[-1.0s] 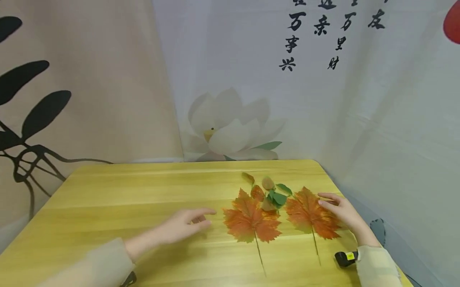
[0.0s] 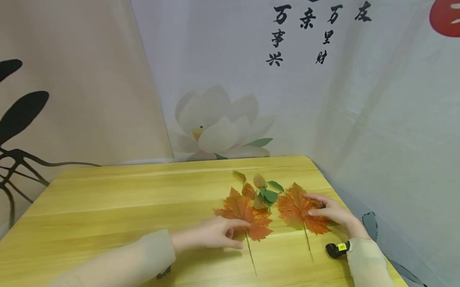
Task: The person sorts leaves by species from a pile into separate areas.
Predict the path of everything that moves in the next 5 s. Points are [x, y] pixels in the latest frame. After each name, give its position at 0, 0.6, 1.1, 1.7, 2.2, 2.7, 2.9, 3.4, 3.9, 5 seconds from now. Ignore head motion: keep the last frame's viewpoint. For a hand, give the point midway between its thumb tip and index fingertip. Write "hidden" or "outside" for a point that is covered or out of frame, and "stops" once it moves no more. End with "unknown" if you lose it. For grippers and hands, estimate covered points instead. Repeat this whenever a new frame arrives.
large orange maple leaf: [244, 217] [242, 214] [233, 212] [231, 212] [232, 214] [232, 217] [233, 216] [235, 218] [236, 217] [165, 162]
left hand: [244, 235] [232, 239] [213, 232] [206, 232] [205, 234] [201, 230] [202, 229] [207, 224] [207, 225] [142, 182]

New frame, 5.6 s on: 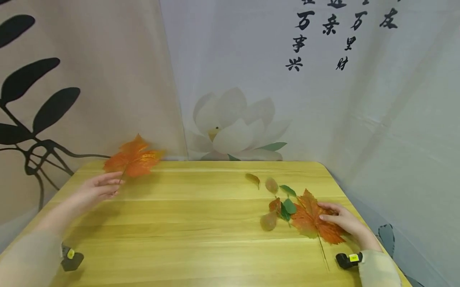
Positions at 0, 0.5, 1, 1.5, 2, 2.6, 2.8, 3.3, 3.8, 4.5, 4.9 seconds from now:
large orange maple leaf: [134, 159] [122, 181] [124, 183] [125, 185] [128, 186] [129, 184] [129, 184] [123, 182] [123, 181] [123, 182] [123, 196]
left hand: [119, 180] [106, 201] [105, 206] [105, 207] [107, 206] [108, 205] [108, 203] [116, 181] [120, 182] [119, 186] [119, 186]
right hand: [314, 209] [314, 209] [313, 211] [313, 213] [313, 212] [318, 220] [318, 230] [315, 238] [313, 240] [318, 242] [318, 238]

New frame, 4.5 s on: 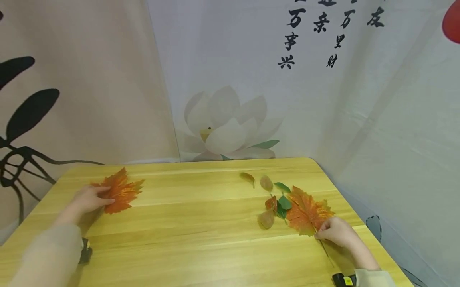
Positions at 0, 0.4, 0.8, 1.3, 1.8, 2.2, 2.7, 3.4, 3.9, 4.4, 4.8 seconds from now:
large orange maple leaf: [117, 191] [121, 216] stops
large orange maple leaf: [308, 212] [309, 209] [303, 205] [299, 201] [308, 181] [283, 169] [231, 175] [177, 185] [167, 199] [175, 200] [176, 200]
right hand: [315, 237] [315, 233] [308, 218] [304, 218] [311, 201] [290, 193] [230, 196] [173, 203] [160, 219] [169, 224] [169, 226]

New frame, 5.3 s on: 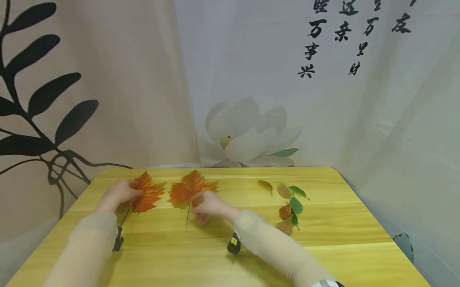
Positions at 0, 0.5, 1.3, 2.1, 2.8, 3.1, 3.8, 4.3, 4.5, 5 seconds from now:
small orange-brown leaf: [265, 186] [265, 186] [265, 186] [265, 186] [266, 189] [266, 191] [268, 183] [256, 173] [246, 169] [229, 170]
left hand: [137, 188] [185, 172] [244, 167] [264, 175] [268, 181] [269, 184] [269, 179] [255, 167] [246, 164] [228, 165]
right hand: [187, 206] [235, 199] [276, 182] [276, 186] [278, 192] [282, 186] stops

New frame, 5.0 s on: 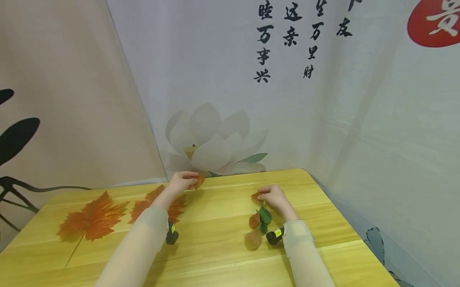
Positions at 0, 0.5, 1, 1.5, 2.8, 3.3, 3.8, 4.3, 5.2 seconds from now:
small orange-brown leaf: [198, 181] [199, 191] [203, 191] stops
small orange-brown leaf: [257, 197] [257, 198] [257, 197] [257, 197] [236, 180] [227, 180] [220, 182] [216, 188] [216, 189]
left hand: [193, 177] [195, 186] [198, 188] stops
right hand: [254, 194] [254, 195] [254, 194] [254, 194] [232, 175] [222, 176] [216, 178] [212, 184] [212, 188]

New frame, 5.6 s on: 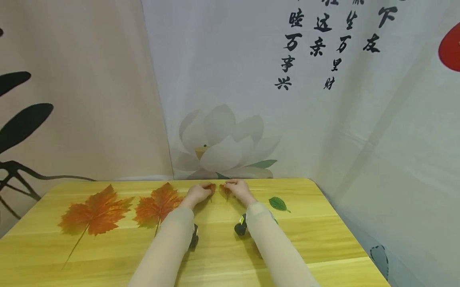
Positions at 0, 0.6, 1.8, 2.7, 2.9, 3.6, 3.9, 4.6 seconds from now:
small round orange-brown leaf: [261, 248] [261, 248] [261, 248] [264, 246] [259, 249] [247, 227] [246, 215] [253, 201]
left hand: [207, 187] [203, 184] [250, 235] [254, 248] [251, 244] [239, 224] [240, 210] [250, 194]
right hand: [221, 184] [224, 180] [259, 210] [256, 219] stops

